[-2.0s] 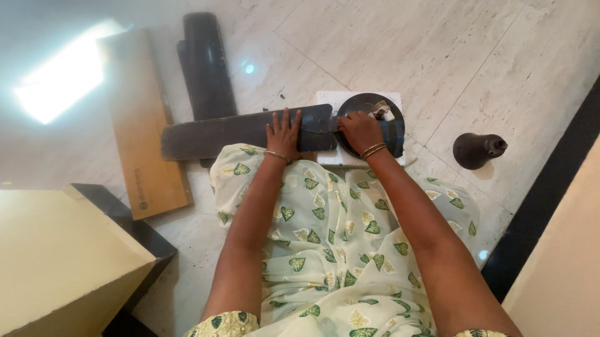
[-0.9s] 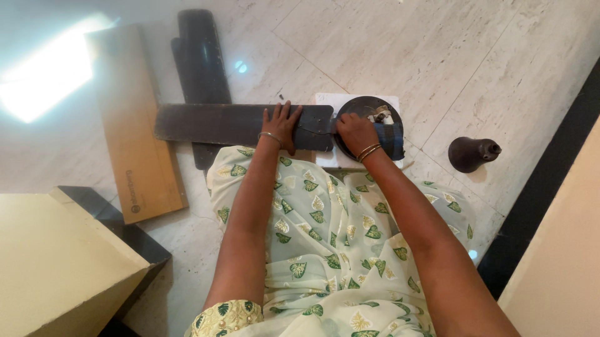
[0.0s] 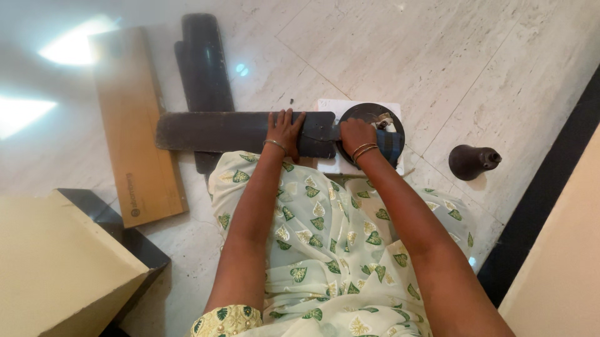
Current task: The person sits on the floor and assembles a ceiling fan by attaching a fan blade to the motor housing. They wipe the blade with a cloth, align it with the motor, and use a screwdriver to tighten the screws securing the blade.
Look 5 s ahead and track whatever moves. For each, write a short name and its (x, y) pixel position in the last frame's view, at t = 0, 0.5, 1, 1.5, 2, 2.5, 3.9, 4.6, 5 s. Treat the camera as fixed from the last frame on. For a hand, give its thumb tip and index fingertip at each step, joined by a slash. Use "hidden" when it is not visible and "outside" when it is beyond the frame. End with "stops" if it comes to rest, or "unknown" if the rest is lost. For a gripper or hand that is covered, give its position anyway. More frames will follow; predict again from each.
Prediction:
dark blue cloth: (389, 145) (385, 148) (388, 149) (385, 152) stops

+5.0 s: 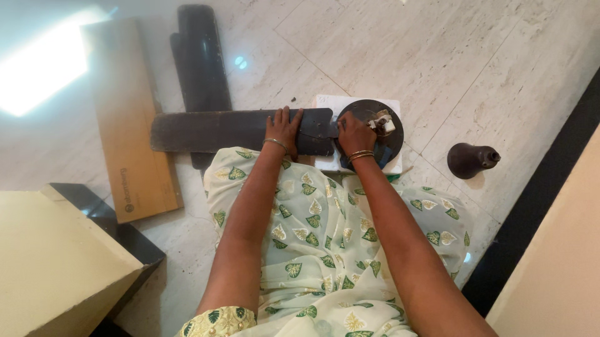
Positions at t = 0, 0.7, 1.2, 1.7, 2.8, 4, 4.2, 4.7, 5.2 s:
dark blue cloth: (382, 154) (351, 128) (446, 177) (423, 160) stops
green-handled screwdriver: (394, 177) (394, 177) (394, 177) (394, 172) (375, 150) (346, 115) (346, 114) (341, 115) (339, 107)
left hand: (296, 161)/(301, 108) (297, 161)/(301, 108) (290, 156)/(290, 108) (349, 180)/(350, 154) (307, 132)/(300, 120) (309, 137)/(292, 97) (309, 137)/(292, 98) (308, 138)/(295, 101) (308, 139)/(295, 104)
right hand: (338, 122)/(343, 120) (345, 126)/(350, 116) (470, 144)/(474, 143) (392, 165)/(392, 161) (383, 140)/(385, 129) (364, 112)/(355, 103) (363, 110)/(353, 101) (343, 108)/(346, 100) (333, 107)/(336, 84)

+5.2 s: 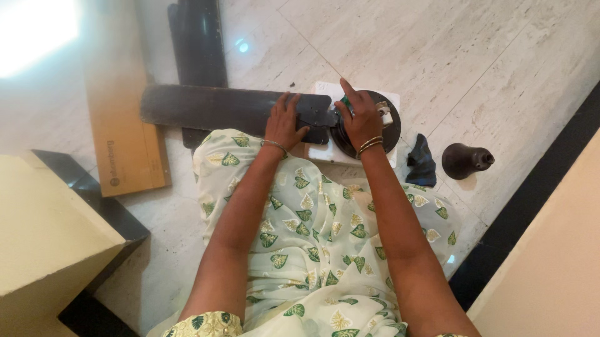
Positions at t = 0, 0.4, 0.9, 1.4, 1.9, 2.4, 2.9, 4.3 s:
green-handled screwdriver: (345, 103) (342, 106) (344, 104) (346, 104) (343, 107) (360, 106) (353, 117) (353, 117)
right hand: (336, 101)/(342, 77) (335, 102)/(339, 80) (337, 105)/(340, 83) (338, 102)/(345, 81) (339, 102)/(342, 79) (368, 103)/(374, 89) (357, 116)/(355, 107) (354, 117)/(355, 112)

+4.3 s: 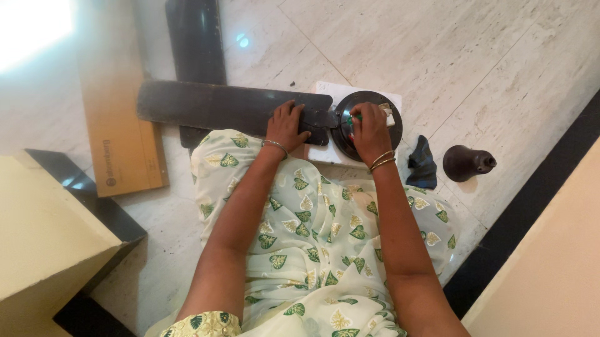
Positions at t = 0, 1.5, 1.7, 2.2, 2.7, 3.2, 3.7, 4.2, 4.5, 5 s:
green-handled screwdriver: (353, 119) (358, 108) (369, 102) (361, 101) (364, 98) (352, 98) (348, 99) (350, 101) (350, 102) (344, 101)
right hand: (354, 118)/(355, 113) (346, 105)/(353, 97) (359, 97)/(367, 90) (352, 100)/(357, 90) (358, 97)/(361, 86) (343, 97)/(351, 85) (341, 94)/(341, 82) (342, 98)/(345, 82) (342, 98)/(347, 81) (339, 102)/(343, 90)

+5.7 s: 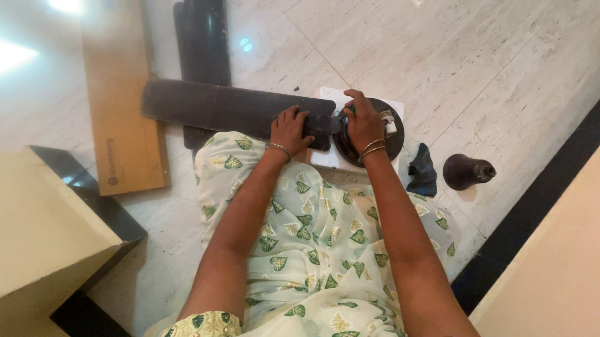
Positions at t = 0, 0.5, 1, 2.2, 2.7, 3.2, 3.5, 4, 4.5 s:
dark fan blade with mounting bracket: (238, 110) (237, 107) (236, 106) (234, 105) stops
green-handled screwdriver: (351, 110) (354, 105) (352, 103) (347, 100) (362, 105) (359, 106) (360, 104) (365, 114) (355, 116)
right hand: (347, 108)/(348, 93) (343, 103)/(356, 94) (339, 105)/(355, 96) (333, 100)/(350, 91) (355, 108)/(363, 93) (353, 108)/(359, 94) (349, 103)/(362, 94) (355, 113)/(367, 102) (344, 118)/(356, 109)

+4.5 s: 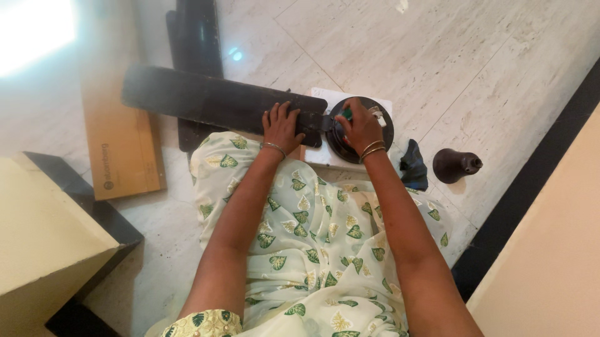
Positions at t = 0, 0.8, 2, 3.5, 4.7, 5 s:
green-handled screwdriver: (347, 114) (345, 115) hidden hidden (351, 140) (354, 141)
right hand: (337, 117)/(348, 107) (339, 115)/(342, 104) (325, 110)/(336, 101) (330, 125)/(325, 107) (341, 139)/(351, 125) (344, 138)/(354, 126)

